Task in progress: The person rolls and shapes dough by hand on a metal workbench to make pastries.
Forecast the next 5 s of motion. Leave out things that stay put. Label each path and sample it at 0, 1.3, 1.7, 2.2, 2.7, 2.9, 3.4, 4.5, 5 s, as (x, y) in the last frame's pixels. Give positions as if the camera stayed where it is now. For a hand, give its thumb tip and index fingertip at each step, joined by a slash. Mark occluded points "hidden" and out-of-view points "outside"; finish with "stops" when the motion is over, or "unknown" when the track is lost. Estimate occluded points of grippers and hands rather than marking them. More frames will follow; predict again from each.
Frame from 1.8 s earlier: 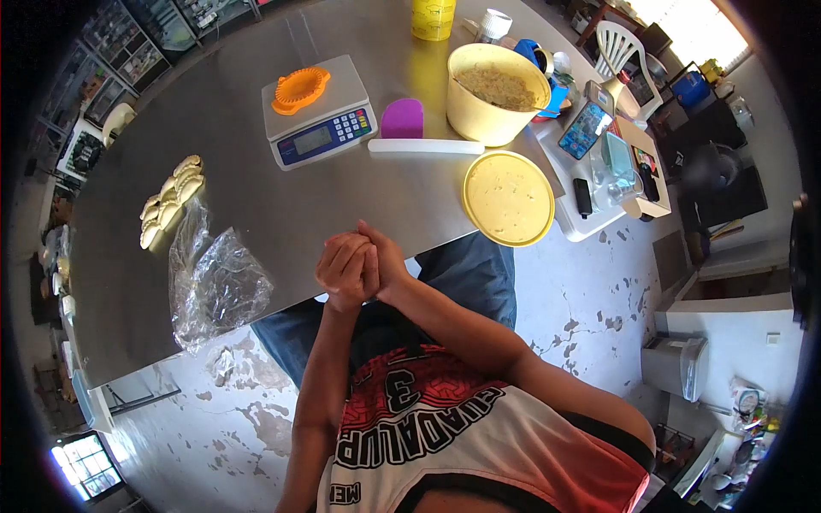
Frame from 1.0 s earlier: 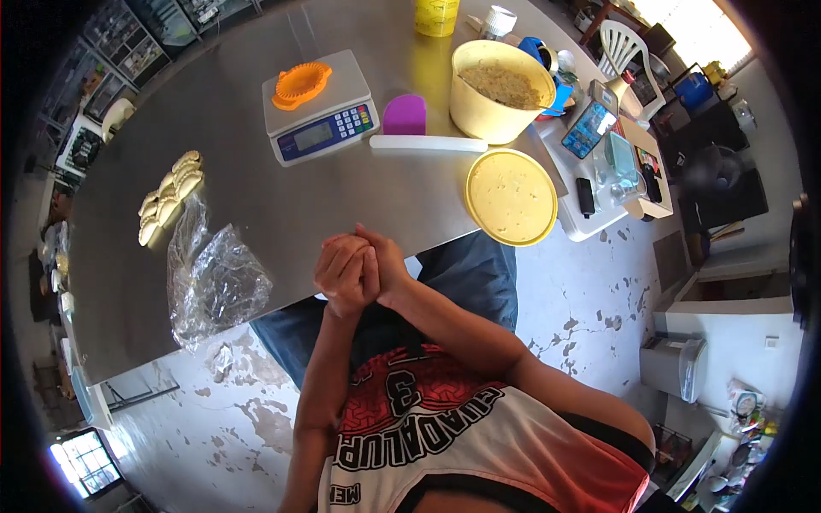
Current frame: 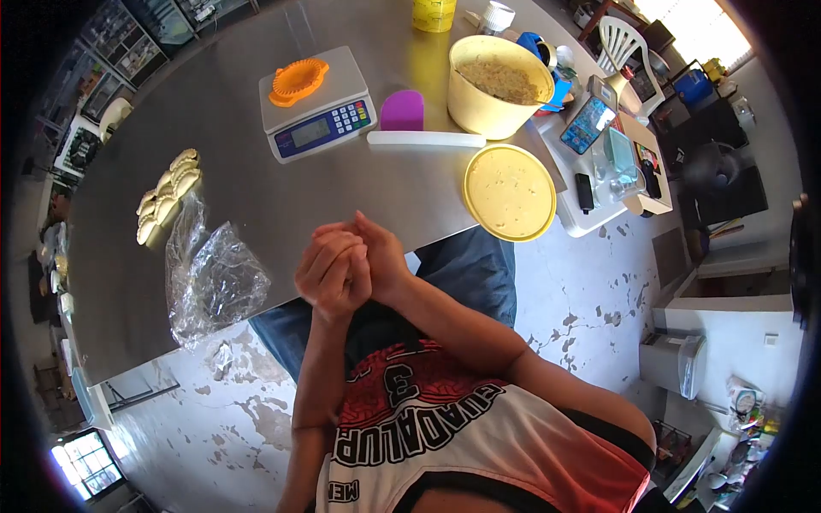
right hand: (358, 213)/(322, 231) (348, 216)/(313, 234) (347, 220)/(313, 239) stops

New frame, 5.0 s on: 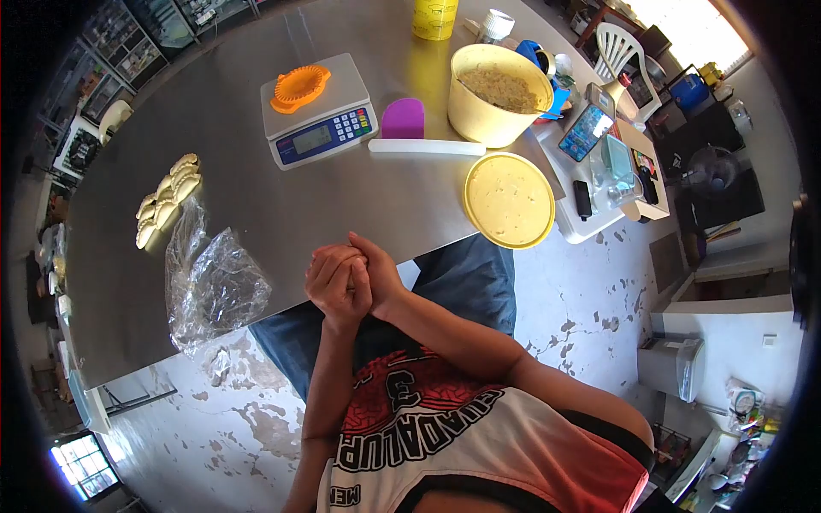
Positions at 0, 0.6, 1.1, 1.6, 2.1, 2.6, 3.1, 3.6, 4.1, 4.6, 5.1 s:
left hand: (357, 257)/(361, 256) (362, 257)/(365, 257) (356, 267)/(360, 271) (362, 249)/(348, 210) (306, 261)/(335, 238) (321, 267)/(331, 255) (305, 264)/(323, 259) (305, 261)/(325, 252) (310, 258)/(334, 250) (310, 266)/(328, 261) (306, 274)/(326, 263)
right hand: (351, 233)/(319, 250) (356, 231)/(323, 250) (363, 226)/(326, 245) (360, 227)/(344, 245) (321, 303)/(306, 279) (324, 296)/(303, 279) (326, 301)/(313, 286) (321, 293)/(319, 286) (316, 304)/(314, 293) (327, 319)/(316, 306) (324, 304)/(316, 294)

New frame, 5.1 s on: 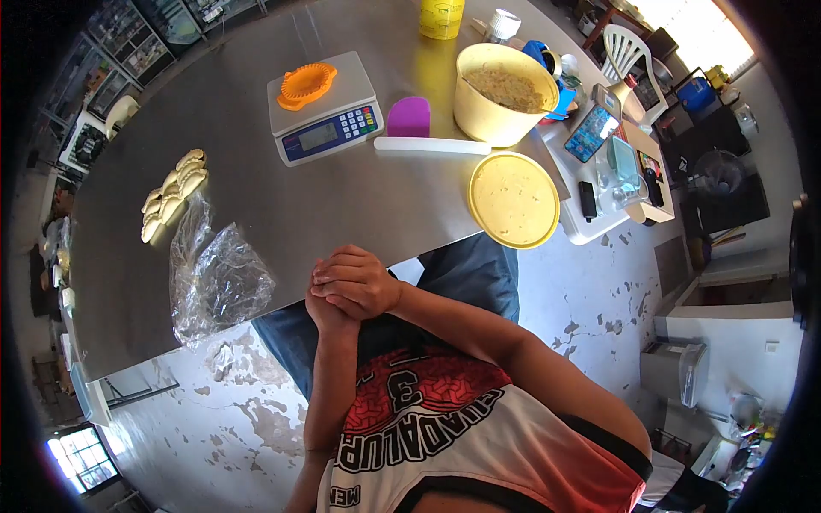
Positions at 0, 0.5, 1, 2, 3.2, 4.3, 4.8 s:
pale dough ball: hidden hidden (343, 233) (292, 237) (247, 186) (251, 272) (261, 280)
wide clear plastic sheet: (230, 281) (230, 281) (230, 281) (265, 259) (275, 246) (276, 234) (272, 229)
narrow crumpled clear plastic piece: (190, 231) (190, 231) (190, 231) (123, 289) (90, 345) stops
left hand: (309, 269)/(330, 259) (326, 263)/(345, 254) (265, 288)/(259, 272) (150, 289)/(129, 302) (205, 272)/(211, 271) (203, 284)/(214, 286) (215, 276)/(222, 266)
right hand: (326, 299)/(319, 289) (332, 298)/(319, 281) (351, 193)/(324, 211) (287, 243)/(279, 232) (246, 158)/(232, 171) (247, 319)/(242, 300) (314, 228)/(307, 234)

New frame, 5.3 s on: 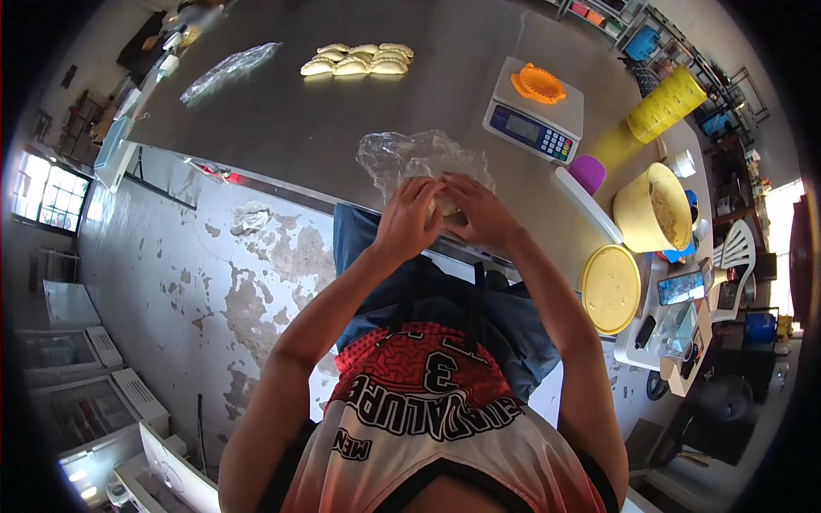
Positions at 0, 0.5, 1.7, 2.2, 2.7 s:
pale dough ball: (445, 204) (435, 189) (448, 179) (441, 167) (349, 128)
wide clear plastic sheet: (426, 169) (418, 170) (440, 173) (440, 169) (351, 129)
left hand: (436, 208)/(439, 183) (419, 198)/(412, 183) (435, 186)/(434, 175) (437, 178)/(420, 147) (358, 119)/(368, 121)
right hand: (443, 219)/(440, 190) (427, 172)/(436, 160) (449, 208)/(444, 184) (448, 148)/(447, 151) (378, 122)/(380, 109)

